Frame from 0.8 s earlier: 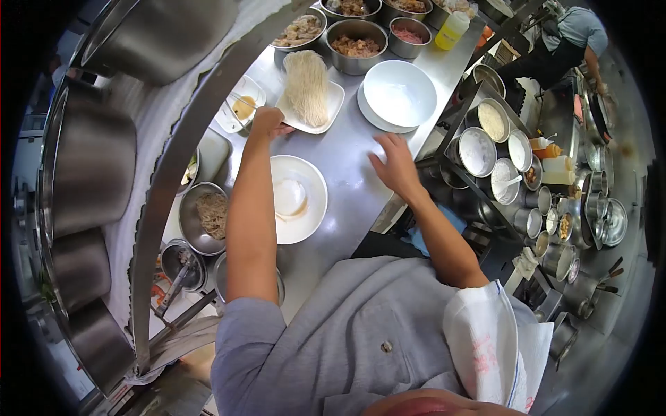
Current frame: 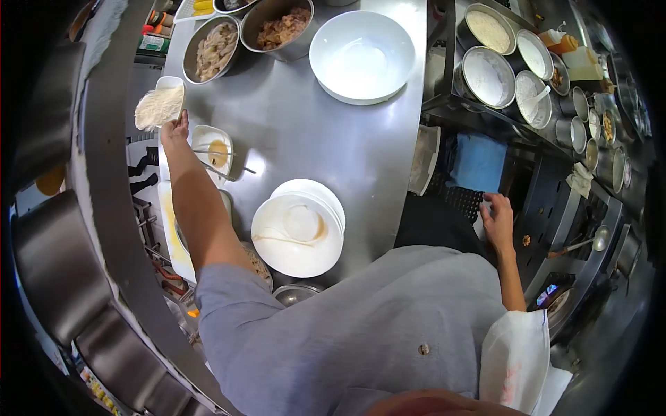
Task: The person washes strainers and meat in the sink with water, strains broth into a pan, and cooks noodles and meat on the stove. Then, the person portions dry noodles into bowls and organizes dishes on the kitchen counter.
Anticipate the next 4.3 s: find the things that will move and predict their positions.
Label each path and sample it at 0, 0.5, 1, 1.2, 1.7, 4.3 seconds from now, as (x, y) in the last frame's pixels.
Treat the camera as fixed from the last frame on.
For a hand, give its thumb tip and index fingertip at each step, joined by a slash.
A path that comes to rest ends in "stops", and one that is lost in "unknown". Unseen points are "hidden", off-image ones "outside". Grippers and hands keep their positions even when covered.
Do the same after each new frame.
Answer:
square white dish of dry noodles: (161, 105) (172, 103) (179, 103) (179, 103) (179, 103) hidden
white plastic drawer of dry noodles: (424, 159) (424, 159) (424, 159) (414, 155) (399, 146) hidden
left hand: (171, 118)/(174, 109) (173, 129)/(174, 120) (412, 189)/(406, 182) (390, 178)/(379, 168) (390, 180)/(377, 168) outside
right hand: (484, 207)/(487, 196) (470, 217)/(475, 215) (446, 191)/(444, 184) (432, 177)/(433, 169) (410, 173)/(404, 158) (352, 399)/(352, 397)

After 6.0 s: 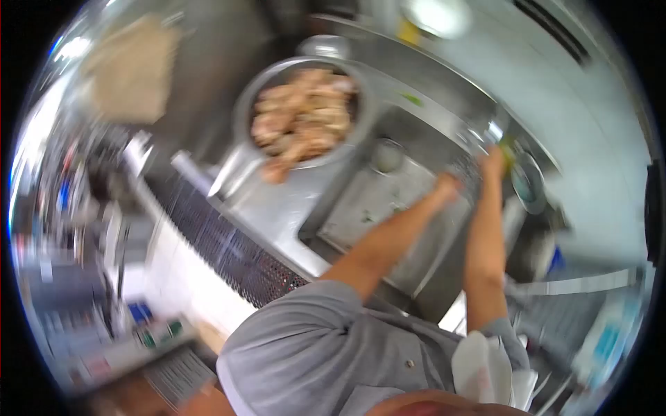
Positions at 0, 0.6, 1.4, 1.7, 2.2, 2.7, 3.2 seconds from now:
left hand: (456, 185)/(458, 186) (266, 264)/(266, 253) (199, 314)/(201, 313) (171, 273)/(173, 274) (90, 206)/(93, 207) (70, 200)/(73, 200) (76, 206)/(80, 203)
right hand: (475, 150)/(479, 148) (434, 196)/(437, 195) (133, 227)/(135, 225) (117, 208)/(120, 206) (121, 170)/(125, 169) (86, 173)/(88, 172) (76, 187)/(80, 188)

